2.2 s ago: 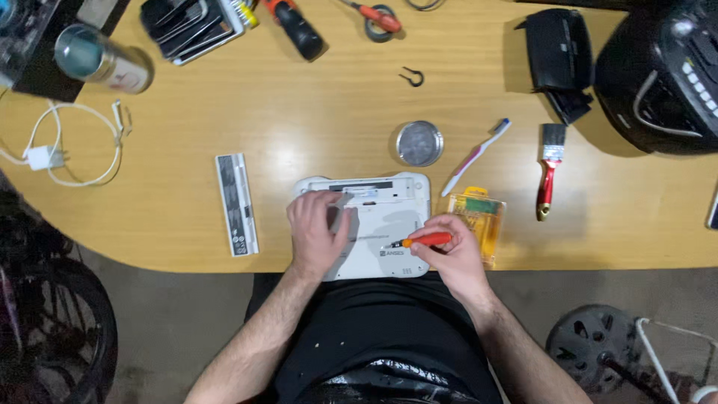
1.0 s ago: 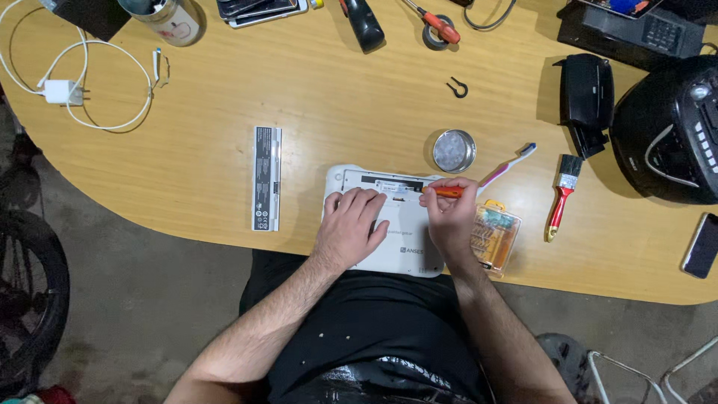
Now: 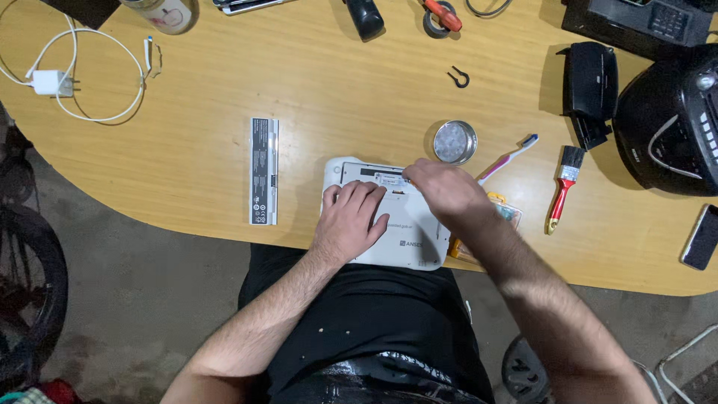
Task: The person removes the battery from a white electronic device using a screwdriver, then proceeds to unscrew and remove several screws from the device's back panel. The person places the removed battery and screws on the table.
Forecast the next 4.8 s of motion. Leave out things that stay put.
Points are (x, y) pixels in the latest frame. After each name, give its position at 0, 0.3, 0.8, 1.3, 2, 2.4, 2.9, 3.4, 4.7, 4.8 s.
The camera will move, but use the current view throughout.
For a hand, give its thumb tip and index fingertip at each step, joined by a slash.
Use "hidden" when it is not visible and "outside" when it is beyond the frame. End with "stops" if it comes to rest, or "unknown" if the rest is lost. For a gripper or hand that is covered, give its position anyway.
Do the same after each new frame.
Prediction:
orange-handled precision screwdriver: (422, 179) (418, 178) (412, 177) (416, 178) (412, 178) (410, 178) (412, 179) hidden (448, 199) (448, 203)
right hand: (408, 183)/(410, 180) (415, 177)/(419, 176) (412, 179)/(411, 168) (414, 180)/(408, 169) (413, 178)/(410, 170) (413, 180)/(409, 169) (415, 176)/(407, 169) (420, 176)/(427, 171) (435, 196)/(443, 188) (434, 200)/(443, 193)

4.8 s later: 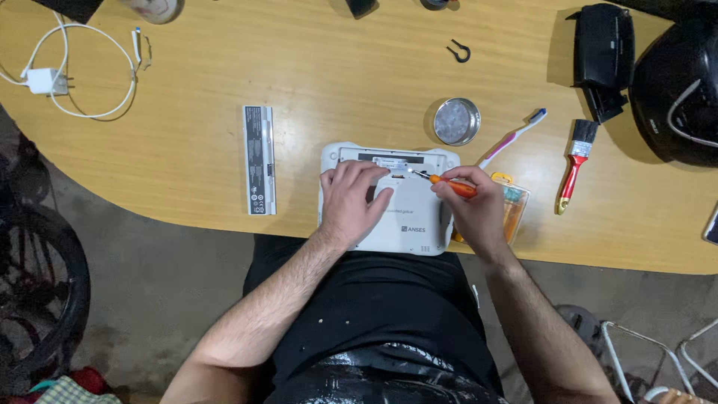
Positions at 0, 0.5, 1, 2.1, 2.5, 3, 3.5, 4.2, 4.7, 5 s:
orange-handled precision screwdriver: (449, 185) (449, 192) (462, 207) (376, 160) (364, 157) hidden hidden hidden hidden hidden
left hand: (388, 190)/(386, 172) (411, 185)/(412, 179) (458, 144)/(452, 141) (368, 180)/(329, 130) (371, 181)/(332, 133) stops
right hand: (435, 183)/(444, 175) (435, 194)/(445, 183) (452, 208)/(460, 201) (369, 165)/(369, 154) (357, 162)/(357, 153) (346, 154)/(360, 150) (335, 157)/(324, 138) (346, 156)/(339, 146) (341, 160)/(320, 136) (342, 161)/(328, 149)

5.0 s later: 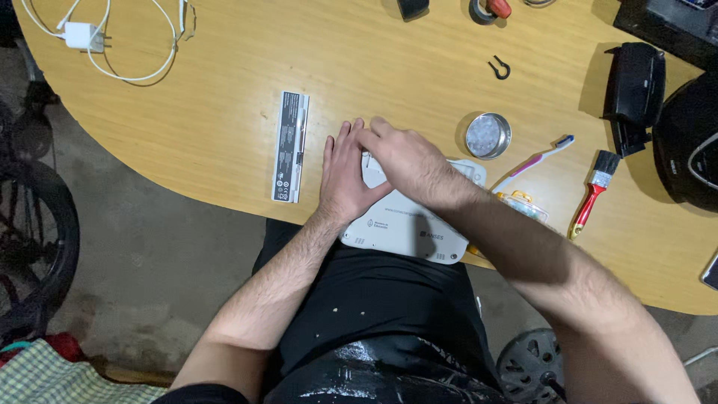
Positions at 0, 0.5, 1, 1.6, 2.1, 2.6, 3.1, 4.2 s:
orange-handled precision screwdriver: hidden hidden hidden hidden hidden (379, 155) (430, 189) (434, 204)
tiny metal screw: hidden hidden hidden hidden hidden hidden (400, 172) (407, 185)
left hand: (398, 180)/(367, 129) (396, 181)/(366, 129) (396, 181)/(368, 130) (397, 180)/(368, 127) (396, 180)/(368, 130) (398, 180)/(369, 133) (394, 181)/(382, 150) (404, 186)/(408, 183)
right hand: (375, 157)/(364, 143) (364, 157)/(373, 141) (387, 158)/(378, 144) (370, 160)/(371, 138) (387, 154)/(380, 143) (382, 159)/(381, 153) (431, 183)/(423, 180) (427, 201)/(423, 191)

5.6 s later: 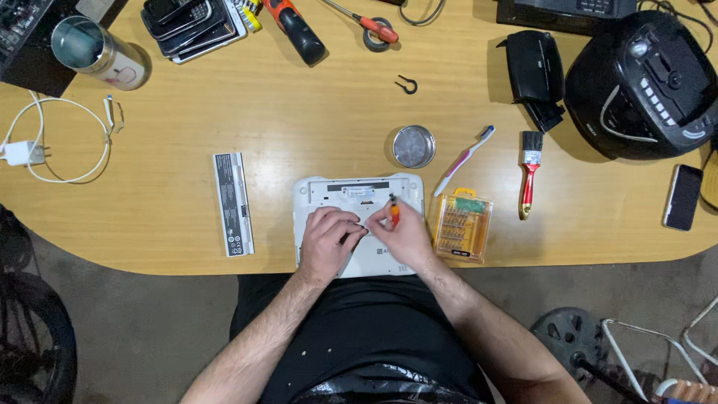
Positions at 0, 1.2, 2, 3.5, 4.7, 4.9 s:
orange-handled precision screwdriver: (395, 212) (416, 192) (397, 179) stops
left hand: (364, 227)/(359, 229) (365, 225)/(362, 206) stops
right hand: (371, 224)/(388, 222) (407, 197)/(406, 189) (394, 182)/(402, 175) (381, 187)/(392, 173) (380, 186)/(396, 169) (388, 180)/(390, 173)

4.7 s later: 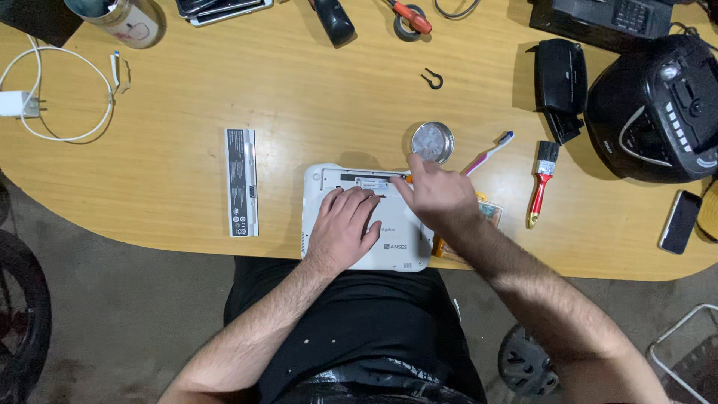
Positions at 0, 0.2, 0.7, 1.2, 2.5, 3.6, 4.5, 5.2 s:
orange-handled precision screwdriver: (409, 178) (409, 176) (409, 175) (418, 182) (421, 226) (418, 205) (390, 177) (379, 175)
left hand: (379, 221)/(378, 197) (380, 220)/(378, 197) (378, 220)/(377, 197) (379, 220)/(377, 197) (381, 206)/(381, 203) (355, 178)/(355, 166) (369, 190)/(356, 167) (371, 190)/(356, 167)
right hand: (396, 180)/(414, 165) (405, 176)/(408, 168) (400, 180)/(403, 150) (418, 184)/(411, 160) (413, 229)/(422, 212) (413, 206)/(424, 195) (386, 177)/(386, 176) (381, 175)/(385, 172)

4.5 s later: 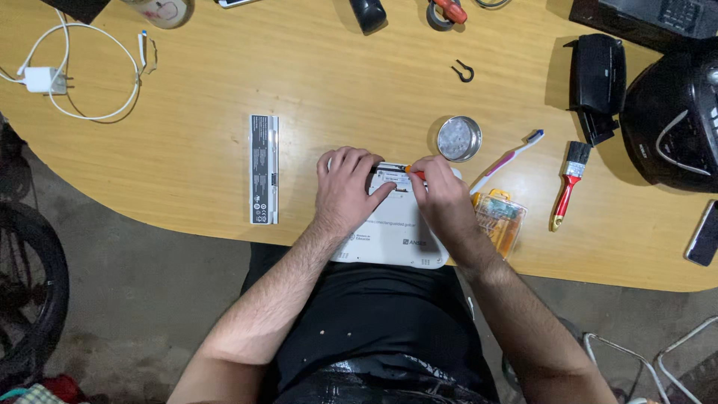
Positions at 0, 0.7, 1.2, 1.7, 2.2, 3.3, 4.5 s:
right hand: (411, 172)/(411, 172) (405, 170)/(410, 167) (400, 180)/(404, 171) (394, 186)/(400, 163) (407, 173)/(411, 169) (408, 174)/(411, 165) (408, 173)/(406, 164)

